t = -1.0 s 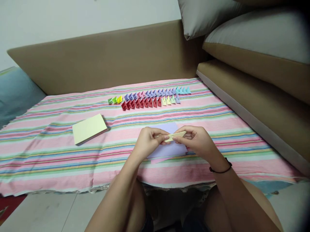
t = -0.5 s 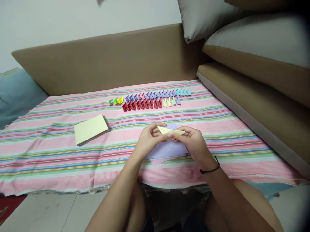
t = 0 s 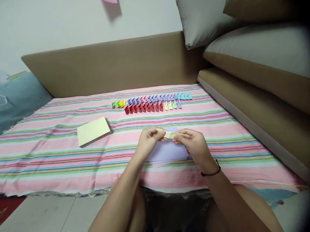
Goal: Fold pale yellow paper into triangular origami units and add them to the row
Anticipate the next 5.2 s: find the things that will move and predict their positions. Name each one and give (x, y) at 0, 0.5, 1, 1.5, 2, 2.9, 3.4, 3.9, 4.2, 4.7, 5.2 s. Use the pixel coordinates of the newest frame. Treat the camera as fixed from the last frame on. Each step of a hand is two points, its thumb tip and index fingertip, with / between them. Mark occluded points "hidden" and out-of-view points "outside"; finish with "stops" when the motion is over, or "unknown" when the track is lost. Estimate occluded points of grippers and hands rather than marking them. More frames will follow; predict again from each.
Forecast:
pale yellow folded origami unit: (169, 135) (159, 127) (167, 124) (164, 126) (160, 126) (162, 125) (167, 119) (169, 122) (171, 124) stops
left hand: (168, 131)/(168, 134) (151, 119)/(155, 127) (165, 115)/(160, 124) (160, 116)/(161, 124) (157, 114)/(160, 121) (160, 114)/(160, 120) (165, 118)/(163, 118) (169, 119)/(166, 117) (170, 120)/(170, 117) (177, 125)/(177, 120) (170, 126)/(174, 117)
right hand: (174, 136)/(175, 135) (174, 133)/(174, 135) (160, 126)/(163, 133) (162, 127)/(163, 136) (164, 128)/(161, 135) (166, 128)/(161, 130) (171, 124)/(167, 124) (172, 124)/(170, 123) (173, 123)/(170, 123) (172, 124)/(172, 124) (176, 123)/(176, 121)

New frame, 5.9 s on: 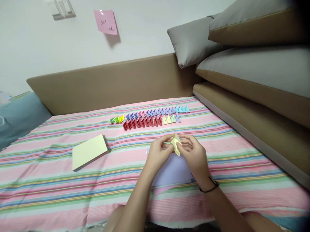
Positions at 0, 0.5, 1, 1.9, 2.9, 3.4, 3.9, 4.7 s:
left hand: (173, 146)/(178, 135) (177, 151)/(183, 139) (178, 151)/(182, 139) (179, 152)/(182, 141) (173, 146)/(176, 141) (175, 144)/(175, 144) (179, 151)/(178, 149) (180, 146)/(181, 146)
right hand: (177, 142)/(179, 137) (179, 141)/(177, 143) (180, 143)/(177, 145) (180, 143)/(178, 145) (173, 148)/(174, 144) (177, 146)/(177, 142) (184, 143)/(178, 142) (183, 138)/(179, 139)

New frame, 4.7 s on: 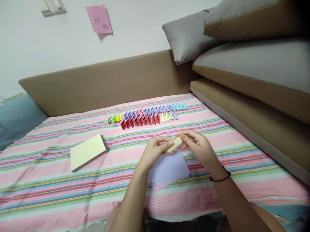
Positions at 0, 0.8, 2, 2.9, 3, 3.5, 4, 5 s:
left hand: (177, 143)/(178, 143) (179, 146)/(176, 139) (172, 146)/(177, 136) (177, 149)/(183, 136) stops
right hand: (180, 135)/(177, 136) (177, 137)/(172, 130) (176, 143)/(171, 131) (178, 139)/(177, 136) (177, 141)/(175, 136) stops

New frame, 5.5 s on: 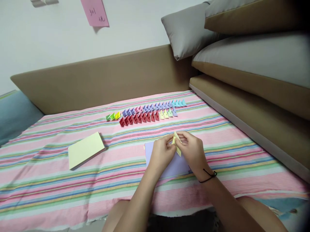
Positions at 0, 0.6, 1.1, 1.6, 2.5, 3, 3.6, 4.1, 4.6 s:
pale yellow folded origami unit: (176, 142) (172, 140) (167, 137) (170, 141) (169, 138) (167, 135) (167, 140) (165, 140) (158, 140)
left hand: (175, 146)/(182, 133) (177, 141)/(171, 130) (173, 137)/(167, 132) (171, 141)/(173, 140) (166, 137)/(166, 138) (165, 132)/(162, 128) (168, 133)/(171, 137) (160, 130)/(162, 139) (150, 130)/(154, 138)
right hand: (177, 139)/(173, 134) (176, 140)/(171, 127) (170, 143)/(169, 134) (173, 141)/(169, 142) (176, 137)/(175, 137) (177, 134)/(178, 136) (172, 140)/(173, 139) (173, 139)/(174, 141) (165, 145)/(166, 140)

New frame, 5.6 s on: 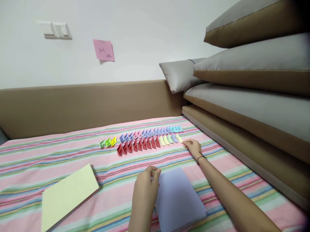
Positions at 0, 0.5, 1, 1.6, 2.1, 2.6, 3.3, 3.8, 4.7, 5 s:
left hand: (159, 170)/(160, 173) (157, 170)/(159, 174) (158, 171)/(159, 175) (158, 171)/(159, 174) (157, 172)/(158, 175) (157, 172)/(157, 175) (158, 182)/(159, 177) (151, 184)/(152, 183) (152, 179)/(155, 186) (153, 174)/(159, 184)
right hand: (184, 141)/(184, 139) (182, 140)/(183, 139) (178, 140)/(178, 142) (174, 142)/(174, 142) (174, 142)/(175, 144) (180, 142)/(181, 143) (185, 137)/(186, 139) (188, 190)/(185, 181) outside/(176, 210) outside/(176, 207)

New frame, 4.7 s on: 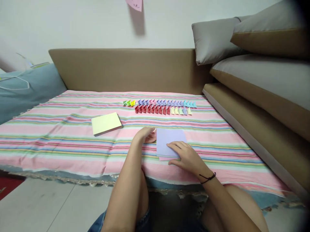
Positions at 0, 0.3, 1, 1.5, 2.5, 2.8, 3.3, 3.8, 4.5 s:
stack of lavender, pink and red paper: (171, 142) (173, 142) (187, 129) (176, 141) (183, 129) (179, 135) (174, 148) (173, 144) (173, 144)
single pale yellow paper sheet: hidden hidden (186, 131) (176, 138) (183, 131) (180, 134) (174, 146) (175, 147) (177, 152)
left hand: (155, 129)/(156, 133) (156, 125)/(159, 131) (162, 116)/(164, 121) (172, 127)/(173, 129) (176, 128)/(173, 122) (174, 133)/(168, 128) (174, 166)/(172, 149) (171, 156)/(172, 159) (184, 170)/(187, 158)
right hand: (169, 163)/(166, 146) (170, 159)/(167, 144) (195, 136)/(196, 130) (188, 137)/(186, 133) (189, 132)/(190, 126) (186, 133)/(185, 129) (180, 145)/(183, 135) (191, 151)/(185, 141) (188, 148)/(190, 152)

